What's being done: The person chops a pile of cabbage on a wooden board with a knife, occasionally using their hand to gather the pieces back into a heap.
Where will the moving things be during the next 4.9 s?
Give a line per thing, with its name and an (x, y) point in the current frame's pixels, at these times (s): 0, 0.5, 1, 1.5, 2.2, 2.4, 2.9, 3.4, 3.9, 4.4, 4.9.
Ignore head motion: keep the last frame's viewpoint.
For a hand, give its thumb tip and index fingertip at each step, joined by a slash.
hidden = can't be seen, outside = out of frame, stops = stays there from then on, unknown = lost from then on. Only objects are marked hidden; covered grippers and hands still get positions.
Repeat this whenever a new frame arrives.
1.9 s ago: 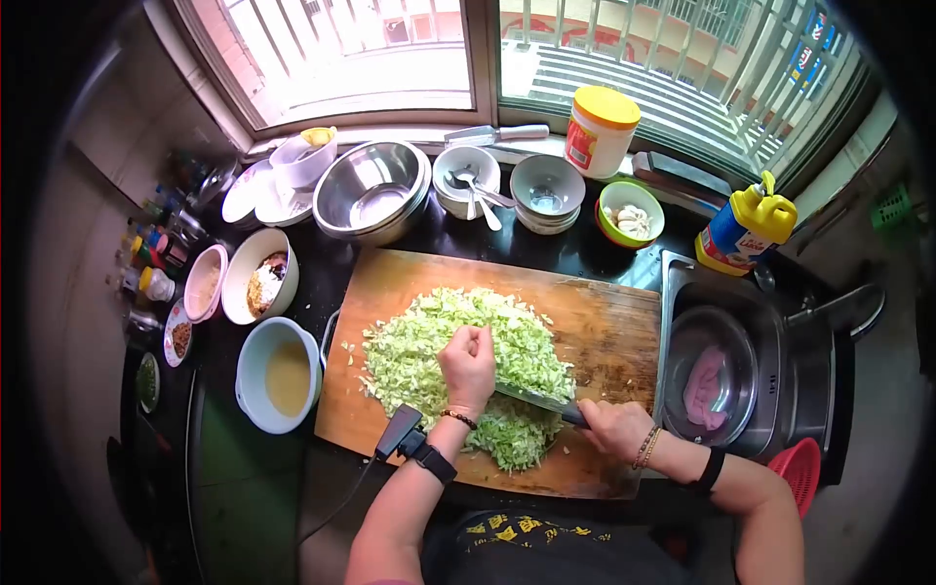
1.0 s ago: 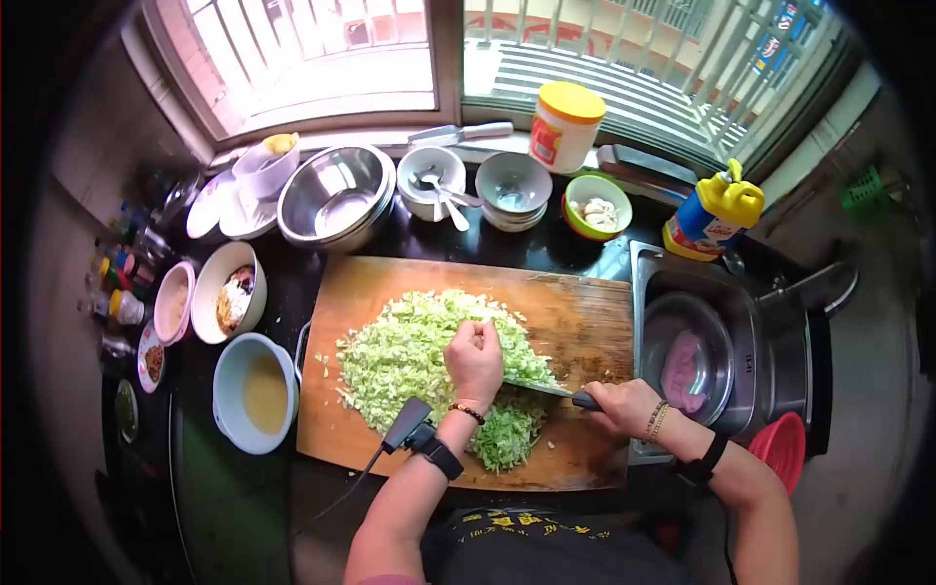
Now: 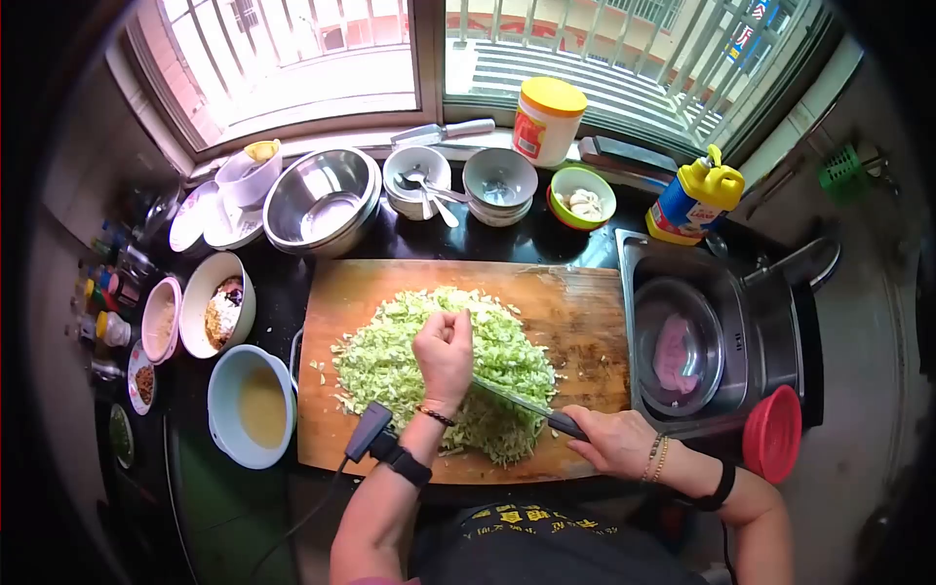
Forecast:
kitchen knife with dark handle: (515, 399) (496, 411) (477, 413) (513, 427) (504, 448) (498, 468) (485, 477) (475, 483) (482, 483) (498, 416) (494, 396)
left hand: (467, 312)/(466, 332) (454, 318)/(455, 336) (437, 333)/(437, 351) (472, 352)/(471, 368) (433, 392)/(439, 407) (416, 403)/(425, 418) (405, 422)/(413, 434) (392, 426)/(401, 439) (404, 429)/(411, 440) (420, 368)/(427, 378) (425, 337)/(429, 350)
right hand: (574, 444)/(571, 414) (551, 462)/(554, 435) (534, 461)/(535, 434) (560, 462)/(559, 439) (566, 464)/(562, 442) (569, 486)/(566, 463) (557, 496)/(553, 471) (542, 500)/(542, 476) (546, 489)/(545, 468) (567, 424)/(564, 402) (557, 418)/(559, 396)

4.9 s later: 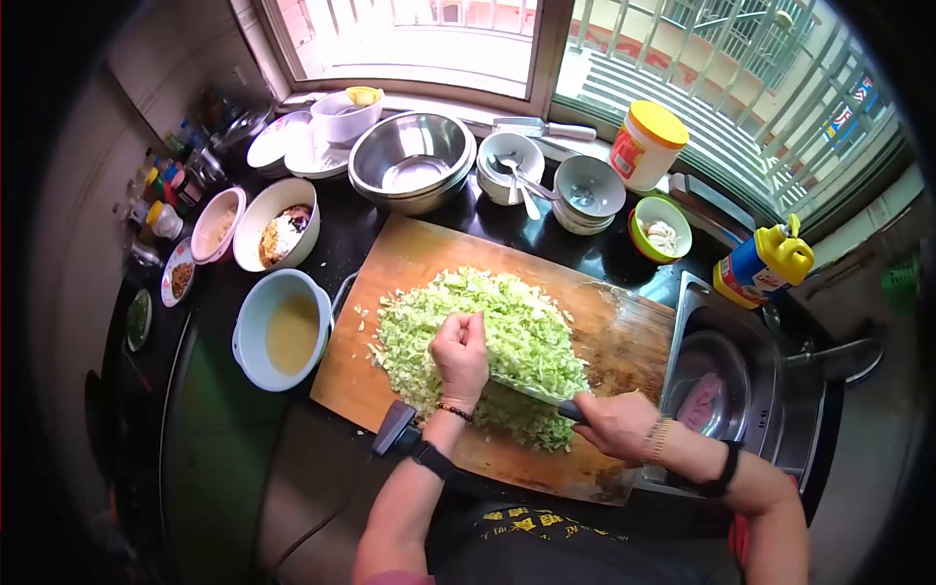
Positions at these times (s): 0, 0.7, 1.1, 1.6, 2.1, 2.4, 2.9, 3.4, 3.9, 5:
kitchen knife with dark handle: (526, 392) (605, 419) (592, 424) (577, 421) (567, 417) (575, 397) (552, 394) (543, 387) (579, 406) (591, 427)
left hand: (478, 315)/(478, 329) (655, 335)/(643, 343) (654, 352)/(640, 356) (636, 358)/(623, 362) (634, 349)/(620, 353) (642, 327)/(627, 333) (617, 321)/(600, 328) (603, 309)/(588, 316) (633, 331)/(619, 338) (646, 359)/(632, 362)
right hand: (578, 432)/(588, 411) (583, 494)/(620, 459) (566, 484)/(603, 462) (540, 484)/(580, 463) (530, 474)/(564, 456) (536, 460)/(571, 443) (522, 447)/(555, 432) (516, 446)/(547, 427) (556, 466)/(584, 449) (561, 490)/(593, 472)

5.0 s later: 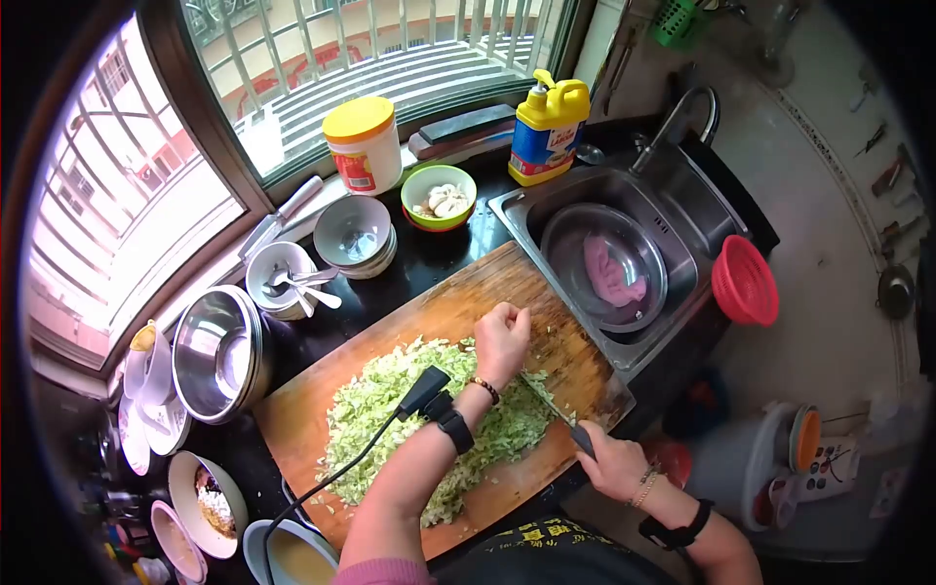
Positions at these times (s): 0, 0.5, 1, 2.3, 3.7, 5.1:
kitchen knife with dark handle: (547, 399) (530, 412) (509, 409) (460, 437) (426, 464) (406, 482)
left hand: (528, 309)/(521, 321) (515, 316)/(509, 329) (487, 306)/(483, 320) (424, 328)/(420, 343) (378, 372)/(378, 386) (328, 414)/(338, 427)
right hand: (581, 458)/(586, 423) (560, 470)/(567, 437) (547, 471)/(553, 431) (510, 495)/(508, 453) (477, 514)/(475, 483) (470, 510)/(463, 487)

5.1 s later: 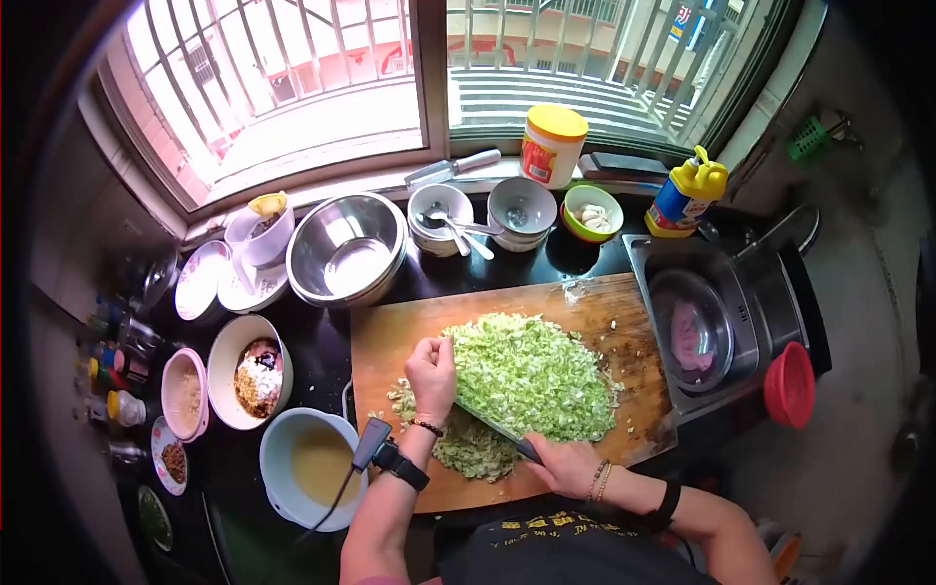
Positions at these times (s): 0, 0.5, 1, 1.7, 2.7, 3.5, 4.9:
kitchen knife with dark handle: (488, 423) (478, 428) (467, 444) (468, 459) (472, 488) (485, 482) (485, 464)
left hand: (448, 338)/(450, 353) (423, 344)/(426, 358) (407, 365)/(412, 378) (400, 390)/(407, 404) (403, 428)/(410, 440) (415, 428)/(421, 438) (409, 403)/(417, 415)
right hand: (530, 468)/(533, 446) (533, 473)/(527, 445) (527, 485)/(530, 463) (526, 488)/(517, 462) (531, 517)/(529, 494) (542, 503)/(538, 482) (556, 488)/(545, 464)

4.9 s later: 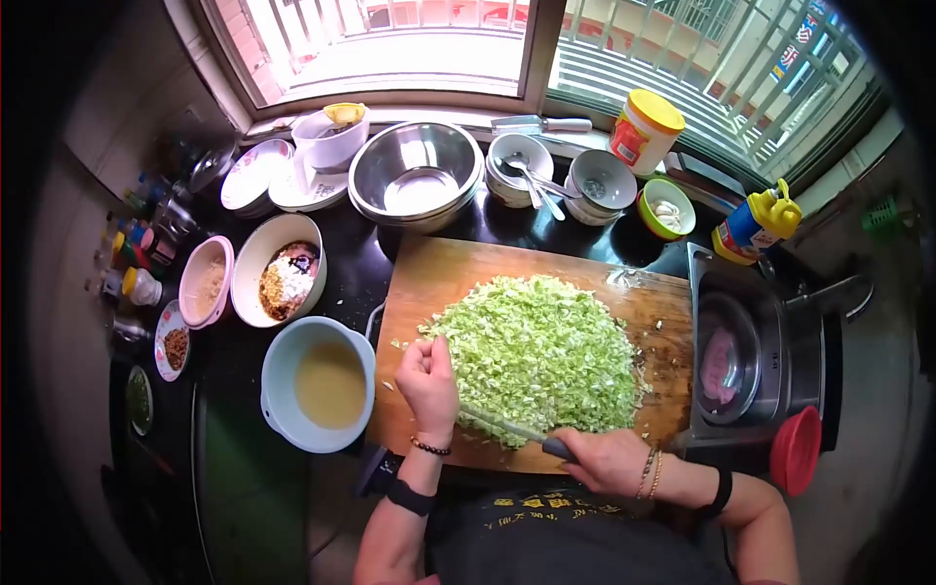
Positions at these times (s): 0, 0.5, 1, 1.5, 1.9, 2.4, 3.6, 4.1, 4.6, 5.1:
kitchen knife with dark handle: (502, 424) (505, 393) (589, 304) (593, 285) (592, 284) (580, 283) (566, 313) (542, 345) (558, 353) (516, 327)
left hand: (442, 338)/(447, 354) (423, 339)/(427, 331) (433, 357)/(394, 338) (563, 228)/(555, 243) (569, 224)/(552, 250) (546, 211)/(530, 241) (536, 244)/(523, 273) (511, 268)/(499, 297) (555, 272)/(534, 297) (515, 239)/(497, 264)
right hand: (564, 470)/(560, 442) (571, 441)/(555, 394) (636, 369)/(634, 323) (637, 330)/(629, 285) (631, 327)/(622, 288) (623, 332)/(614, 292) (606, 361)/(598, 326) (577, 391)/(575, 362) (584, 413)/(590, 379) (536, 383)/(550, 360)

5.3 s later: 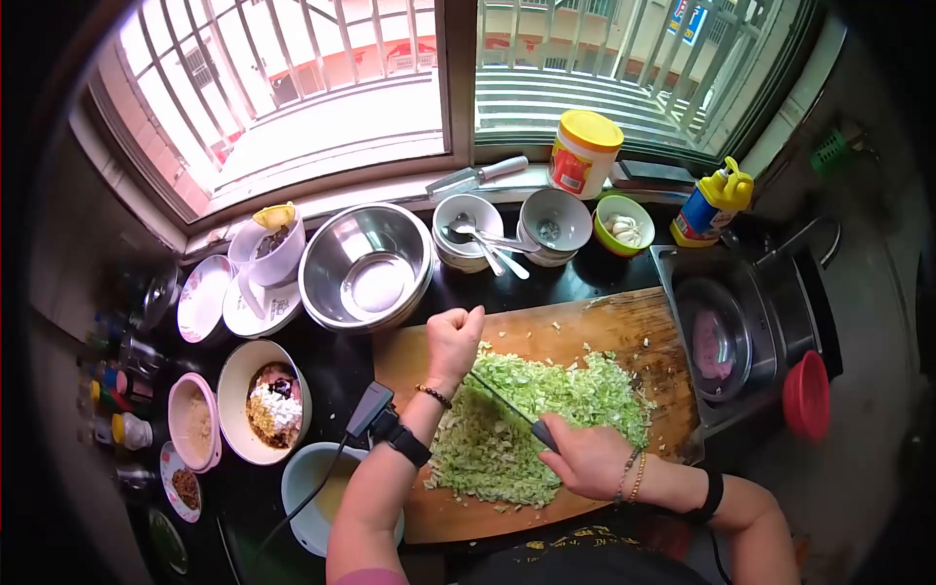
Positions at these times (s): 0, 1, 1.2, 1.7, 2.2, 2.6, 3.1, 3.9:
kitchen knife with dark handle: (503, 401) (477, 433) (482, 418) (492, 370) (565, 371) (616, 367) (619, 391) (622, 425)
left hand: (479, 313)/(464, 345) (438, 351)/(430, 382) (427, 339)/(420, 373) (422, 321)/(423, 356) (494, 325)/(500, 359) (550, 313)/(549, 348) (561, 337)/(560, 369) (571, 362)/(567, 395)
right hand: (544, 456)/(551, 432) (516, 477)/(516, 450) (534, 458)/(530, 428) (548, 381)/(549, 359) (620, 379)/(624, 357) (671, 381)/(658, 355) (668, 407)/(667, 388) (668, 442)/(670, 426)

